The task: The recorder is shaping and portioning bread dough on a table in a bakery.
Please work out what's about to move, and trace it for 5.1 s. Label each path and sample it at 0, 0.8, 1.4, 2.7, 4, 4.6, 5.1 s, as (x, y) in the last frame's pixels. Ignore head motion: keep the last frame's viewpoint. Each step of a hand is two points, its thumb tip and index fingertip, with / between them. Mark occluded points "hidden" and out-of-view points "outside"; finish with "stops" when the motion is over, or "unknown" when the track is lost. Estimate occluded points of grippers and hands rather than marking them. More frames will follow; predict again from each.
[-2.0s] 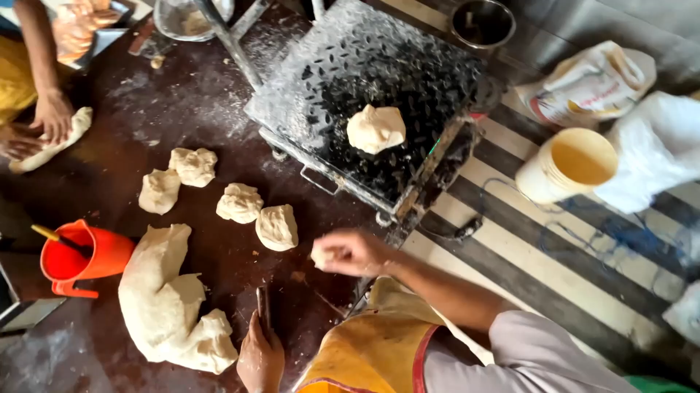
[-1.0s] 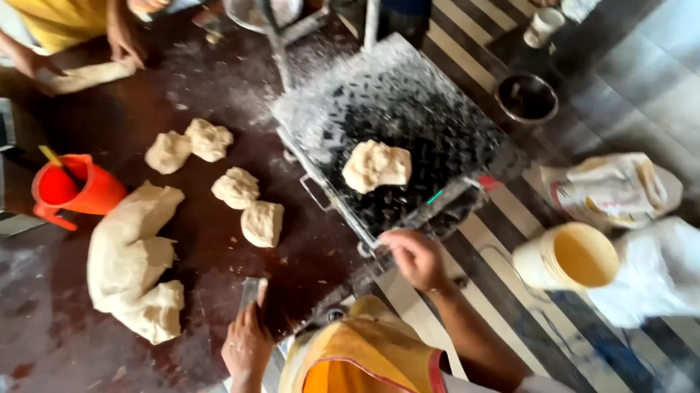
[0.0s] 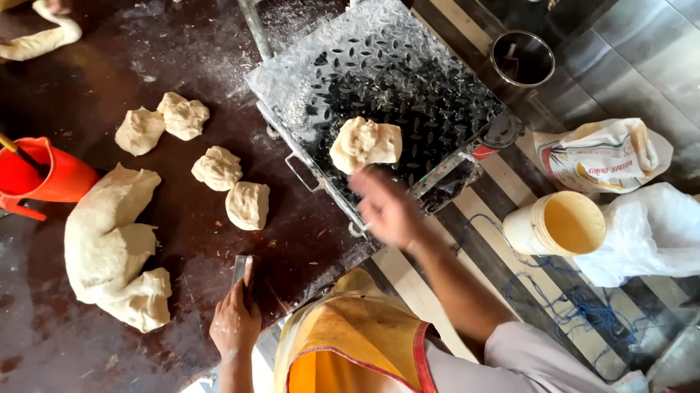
metal dough scraper with wooden handle: (243, 275) (443, 103) (251, 328) (243, 286) (429, 115) (252, 344) (226, 351)
small dough scrap: hidden hidden hidden hidden hidden (365, 261) (161, 266)
left hand: (251, 301)/(240, 281) (427, 134)/(438, 83) (245, 349)/(223, 325) (250, 309)/(239, 295) (409, 153)/(416, 105) (250, 368)/(229, 336) (244, 375)/(210, 359)
right hand: (365, 201)/(356, 172) (410, 166)/(416, 154) (369, 237)/(355, 242) (334, 276)/(327, 260) (403, 166)/(409, 154) (374, 256)/(372, 254) (167, 253)/(154, 256)

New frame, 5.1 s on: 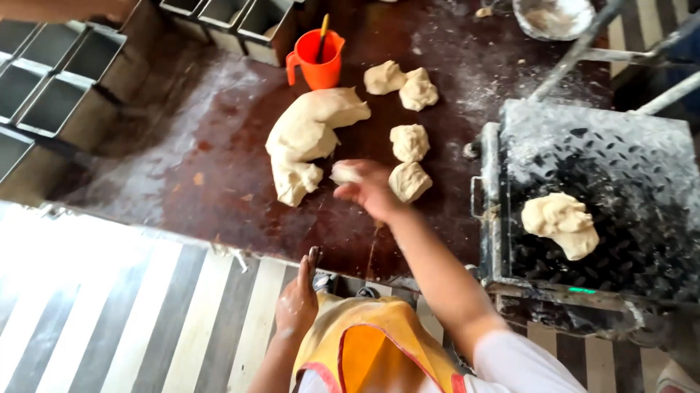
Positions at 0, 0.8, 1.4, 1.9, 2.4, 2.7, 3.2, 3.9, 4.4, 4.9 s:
metal dough scraper with wooden handle: (313, 262) (350, 249) (327, 245) (272, 222) (293, 167) (320, 161) (312, 186) (309, 198) (283, 201) (241, 194)
lumpy dough portion: (560, 224) (560, 224) (560, 224) (560, 224) (560, 224) (560, 224) (560, 224) (501, 233) (406, 107) (366, 147)
small dough scrap: hidden hidden hidden hidden (324, 187) (346, 205) (443, 221) hidden hidden hidden
left hand: (307, 289)/(302, 257) (335, 270)/(337, 254) (319, 259)/(317, 248) (273, 231)/(270, 222) (296, 184)/(296, 172) (321, 183)/(325, 168) (310, 193)/(314, 176) (302, 214)/(309, 192) (278, 225)/(286, 204) (238, 204)/(241, 189)
right hand: (358, 168)/(345, 162) (433, 284)/(439, 265) (510, 204)/(574, 177) (405, 193)/(414, 180) (325, 186)/(327, 182) (344, 209)/(349, 202) (457, 228)/(495, 216) (493, 233)/(524, 218) (375, 124)/(372, 104) (343, 185)/(346, 176)

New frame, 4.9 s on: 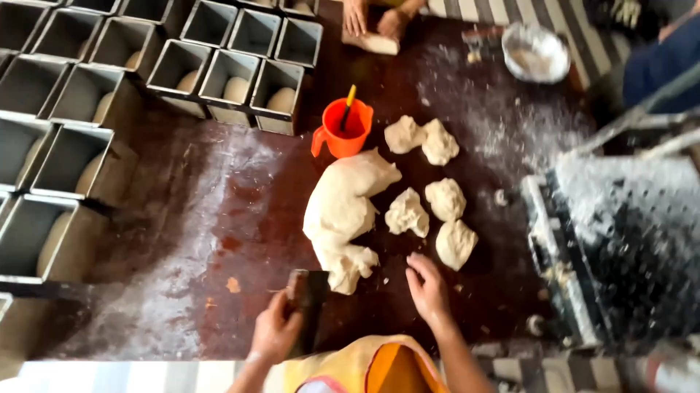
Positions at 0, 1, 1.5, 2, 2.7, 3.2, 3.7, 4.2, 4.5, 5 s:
metal dough scraper with wooden handle: (310, 306) (292, 314) (282, 318) stops

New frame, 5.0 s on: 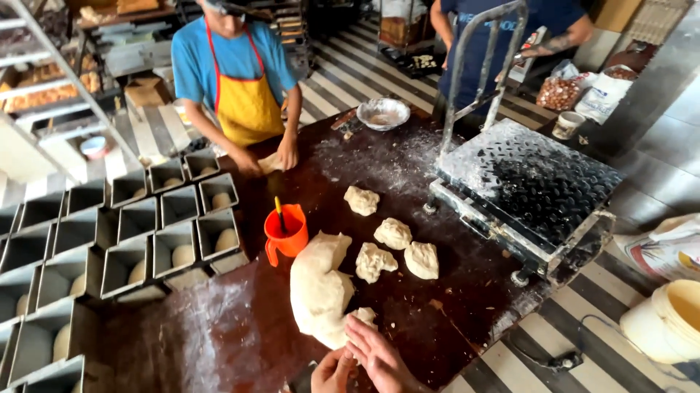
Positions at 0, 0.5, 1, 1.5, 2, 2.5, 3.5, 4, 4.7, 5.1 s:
metal dough scraper with wooden handle: (300, 382) (300, 382) (300, 382) (300, 382) (300, 382) (300, 382) (301, 392) (287, 316) (356, 292) (354, 305)
left hand: (350, 350)/(352, 347) (307, 337)/(307, 336) (271, 345)/(272, 339) (324, 357)/(350, 352) (317, 355)/(348, 346) (318, 347)/(342, 341) outside (289, 365)/(282, 356) (347, 320)/(347, 306) (334, 333)/(330, 323)
right hand: (381, 351)/(356, 314) (360, 346)/(353, 310) (353, 345)/(342, 316) (350, 360)/(345, 347) (356, 343)/(353, 332) (359, 342)/(358, 334) (346, 346)/(345, 318) (337, 336)/(334, 313) (379, 350)/(372, 336) (369, 345)/(366, 329)

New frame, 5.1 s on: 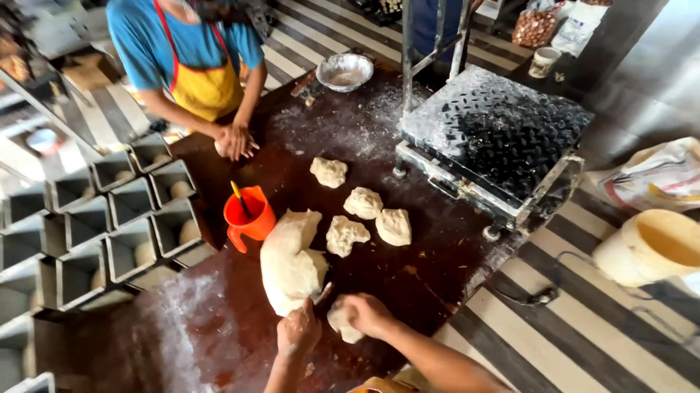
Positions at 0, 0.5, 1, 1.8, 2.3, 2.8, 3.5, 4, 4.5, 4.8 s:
metal dough scraper with wooden handle: (323, 295) (323, 303) (339, 309) (328, 313) (342, 303) (416, 284) (434, 267) stops
smooth dough portion: (394, 226) (394, 226) (394, 226) (394, 226) (394, 226) (397, 231) (387, 323) (315, 343) (289, 385) (297, 385)
folded dough chunk: (346, 319) (480, 176) (508, 156) stops
left hand: (314, 316)/(309, 306) (318, 323)/(314, 314) (341, 333)/(334, 326) (331, 337)/(318, 328) (343, 322)/(337, 319) (432, 285)/(418, 280) (376, 325)/(374, 318) (305, 365)/(291, 350) (289, 386)/(266, 375) outside/(285, 377)
right hand: (350, 324)/(345, 308) (503, 189)/(505, 179) (485, 238)/(483, 228) (484, 260)/(474, 243) (455, 253)/(444, 234) (395, 228)/(402, 227) (384, 293)/(365, 273) (345, 311)/(337, 308) outside/(283, 369) outside/(296, 377)

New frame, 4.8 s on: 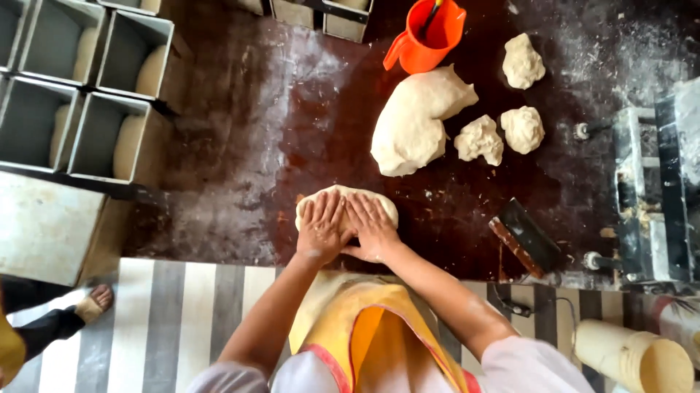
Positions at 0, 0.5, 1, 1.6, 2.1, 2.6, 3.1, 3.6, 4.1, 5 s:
smooth dough portion: (347, 210) (346, 211) (345, 220) (352, 217) (357, 216) (352, 220) (369, 223) (355, 217) (359, 207) (357, 221)
left hand: (355, 229)/(341, 194) (335, 201)/(327, 184) (346, 193)/(342, 178) (355, 207)/(348, 179) (322, 220)/(310, 215) (307, 213)/(302, 200) (388, 202)/(381, 176) (345, 161)/(340, 144) (384, 184)/(372, 162) (356, 226)/(354, 209)
right hand: (342, 254)/(349, 203) (354, 200)/(351, 181) (361, 197)/(356, 184) (362, 208)/(363, 179) (381, 217)/(394, 211) (396, 220)/(395, 209) (391, 225)/(395, 213) (332, 230)/(333, 212) (324, 214)/(339, 171) (363, 236)/(360, 209)

